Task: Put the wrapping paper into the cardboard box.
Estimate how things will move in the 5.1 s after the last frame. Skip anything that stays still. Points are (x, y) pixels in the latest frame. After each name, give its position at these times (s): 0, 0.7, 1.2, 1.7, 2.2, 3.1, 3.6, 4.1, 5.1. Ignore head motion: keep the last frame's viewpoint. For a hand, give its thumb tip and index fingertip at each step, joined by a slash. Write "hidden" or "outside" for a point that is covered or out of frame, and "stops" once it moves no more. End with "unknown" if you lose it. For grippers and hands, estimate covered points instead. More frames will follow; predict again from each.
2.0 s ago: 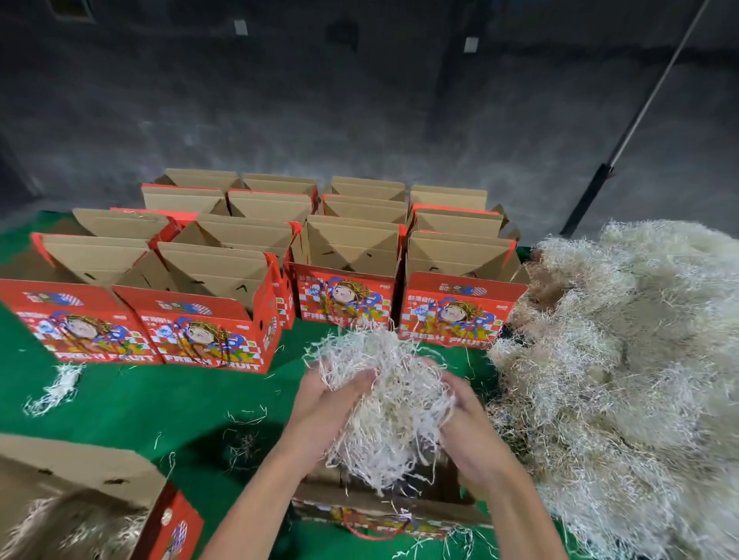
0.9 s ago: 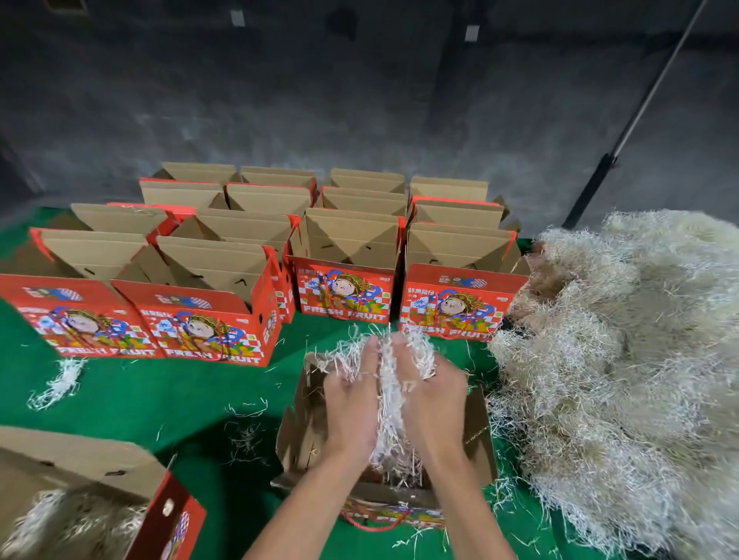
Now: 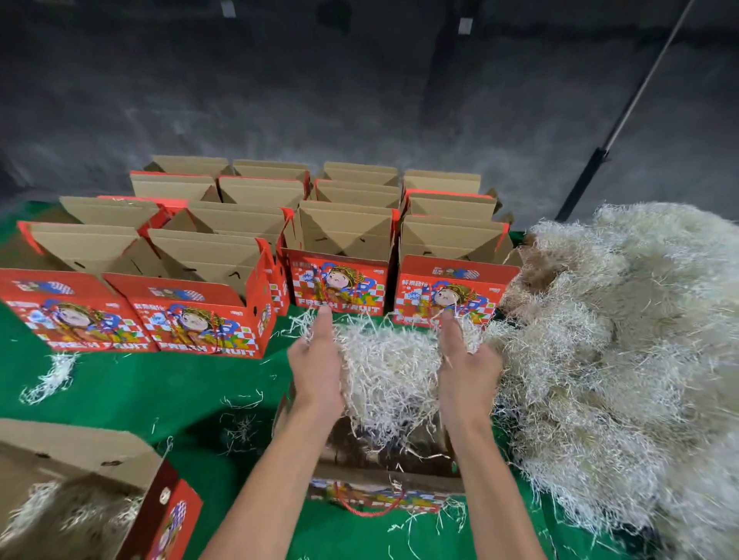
clump of white shredded paper: (390, 375) (381, 395) (380, 412) (377, 417) (364, 442) (374, 440) (372, 445) (369, 449) (354, 466)
left hand: (330, 304)/(341, 340) (299, 320)/(291, 355) (321, 347)/(328, 378) (320, 340)/(314, 351) (340, 383)/(336, 381) (337, 460)/(330, 451) unknown
right hand: (443, 319)/(437, 358) (458, 325)/(479, 360) (432, 353)/(434, 389) (456, 358)/(440, 394) (446, 370)/(439, 369) (377, 474)/(362, 461) unknown

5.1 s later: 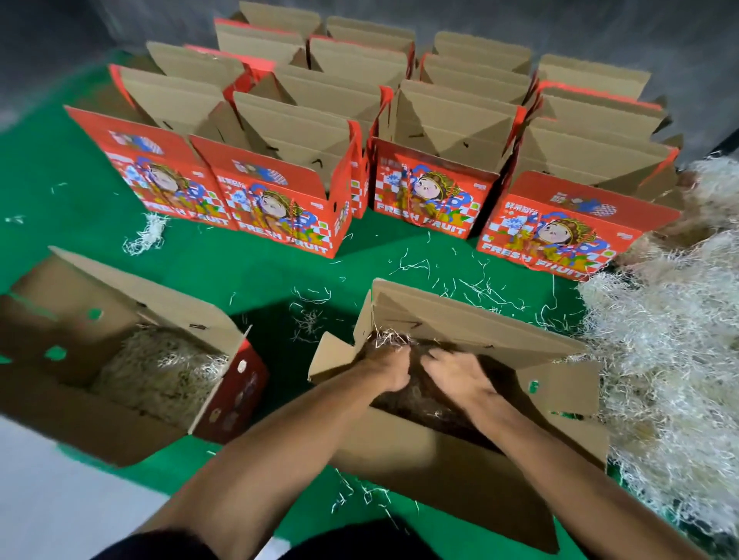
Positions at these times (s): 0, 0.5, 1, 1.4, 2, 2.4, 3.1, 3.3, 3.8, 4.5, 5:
red cardboard fruit box: (462, 404) (462, 404) (462, 404) (462, 404) (462, 404) (462, 404) (462, 404) (462, 404) (466, 388) (368, 434) (287, 436)
red cardboard fruit box: (133, 358) (133, 358) (133, 358) (133, 358) (133, 358) (133, 358) (133, 358) (133, 358) (133, 358) (133, 358) (58, 352)
clump of white shredded paper: (418, 387) (413, 382) (411, 362) (415, 384) (426, 381) (423, 378) (427, 384) (425, 377) (115, 330) stops
right hand: (432, 369)/(424, 357) (434, 403)/(426, 370) (415, 382)/(414, 364) (425, 405)/(415, 380) (446, 401)/(444, 403) (413, 372)/(417, 367) (468, 396)/(467, 381) (475, 367)/(465, 362) (512, 326)/(535, 279) (421, 336)/(423, 333) (351, 354)/(360, 346)

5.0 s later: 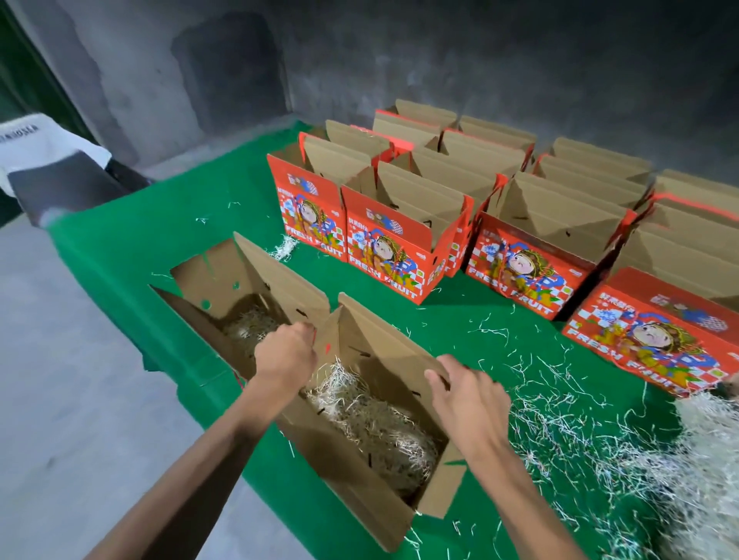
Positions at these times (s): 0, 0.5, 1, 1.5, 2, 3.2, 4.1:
red cardboard fruit box: (369, 416) (318, 366) (282, 329) (282, 320) (271, 326) stops
red cardboard fruit box: (237, 306) (205, 262) (170, 228) (159, 224) hidden hidden hidden
red cardboard fruit box: (664, 318) (664, 318) (664, 318) (664, 318) (664, 318) (656, 305) (599, 361)
left hand: (297, 345)/(309, 341) (261, 302)/(266, 297) (220, 262)/(226, 261) (236, 253)/(232, 232) (474, 289)/(480, 277) (718, 327)/outside (680, 365)/(689, 376)
right hand: (430, 375)/(438, 371) (363, 318)/(372, 316) (310, 267)/(318, 263) (302, 255)/(313, 252) (490, 299)/(506, 290) outside outside

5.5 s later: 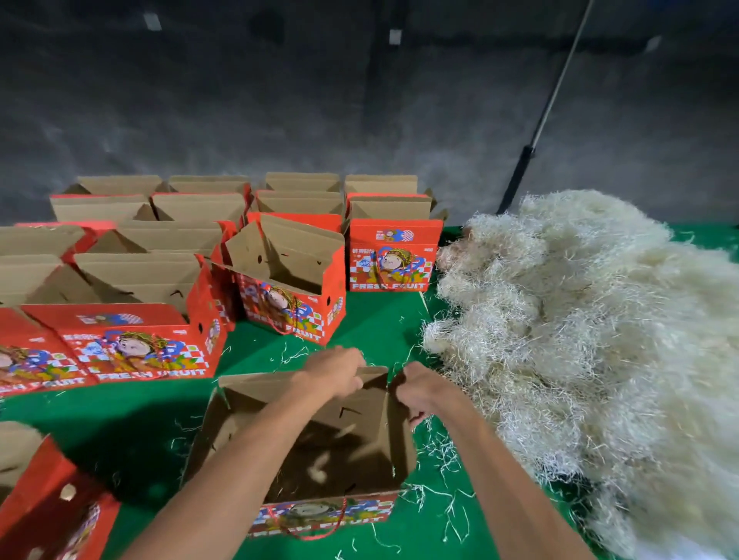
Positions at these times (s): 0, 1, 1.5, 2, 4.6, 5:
clump of white shredded paper: hidden (501, 336) (465, 343) (471, 327) hidden hidden
left hand: (360, 384)/(357, 382) (493, 346)/(492, 312) (463, 324)/(449, 322) (480, 301)/(457, 328) unknown
right hand: (397, 400)/(395, 398) (511, 342)/(524, 311) (463, 353)/(472, 318) (473, 320)/(472, 305) unknown

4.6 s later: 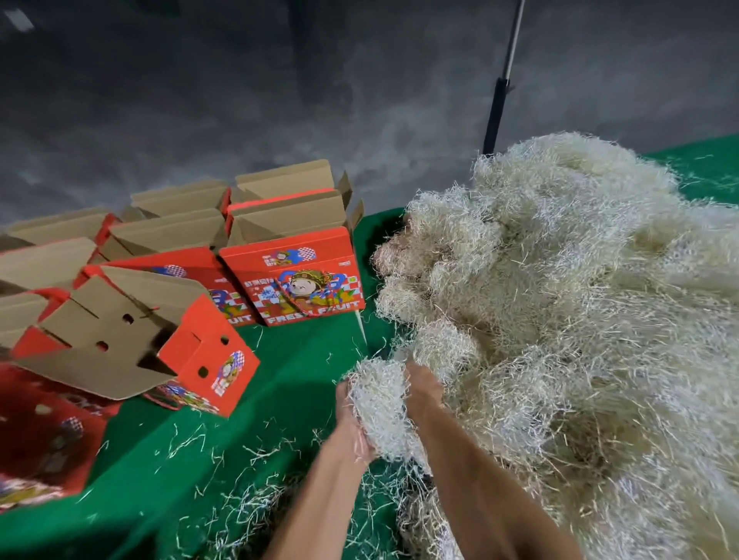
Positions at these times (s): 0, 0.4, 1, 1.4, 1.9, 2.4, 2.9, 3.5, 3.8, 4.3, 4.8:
red cardboard fruit box: (150, 341) (150, 341) (150, 341) (150, 341) (150, 341) (150, 341) (144, 322) (155, 324) (161, 327) stops
clump of white shredded paper: hidden hidden (286, 393) (219, 412) (6, 521) (19, 498) (84, 433) (135, 395) (71, 381) outside outside

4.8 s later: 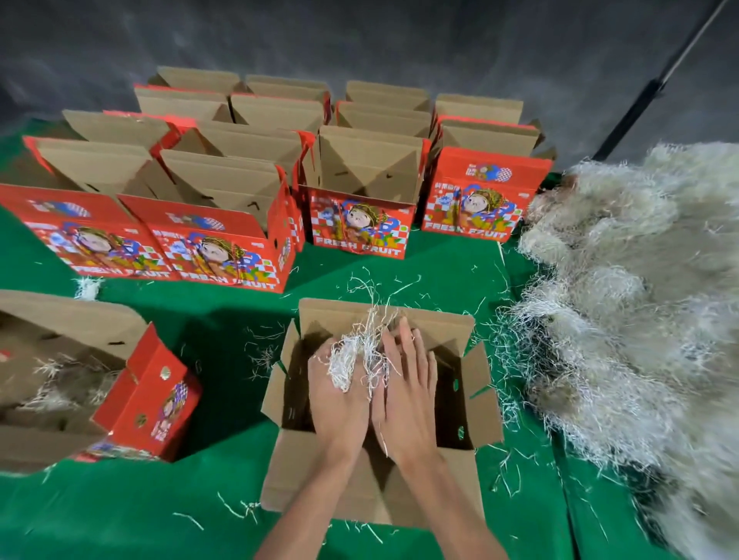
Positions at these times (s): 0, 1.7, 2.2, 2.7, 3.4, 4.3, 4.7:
clump of white shredded paper: (361, 356) (378, 351) (364, 364) (381, 364) (389, 347) (397, 369) (396, 365)
left hand: (358, 358)/(340, 337) (357, 330)/(374, 335) (345, 320)/(320, 333) (361, 347)/(373, 361) (369, 338)/(375, 339) (379, 336)/(379, 348) (379, 348)/(375, 354)

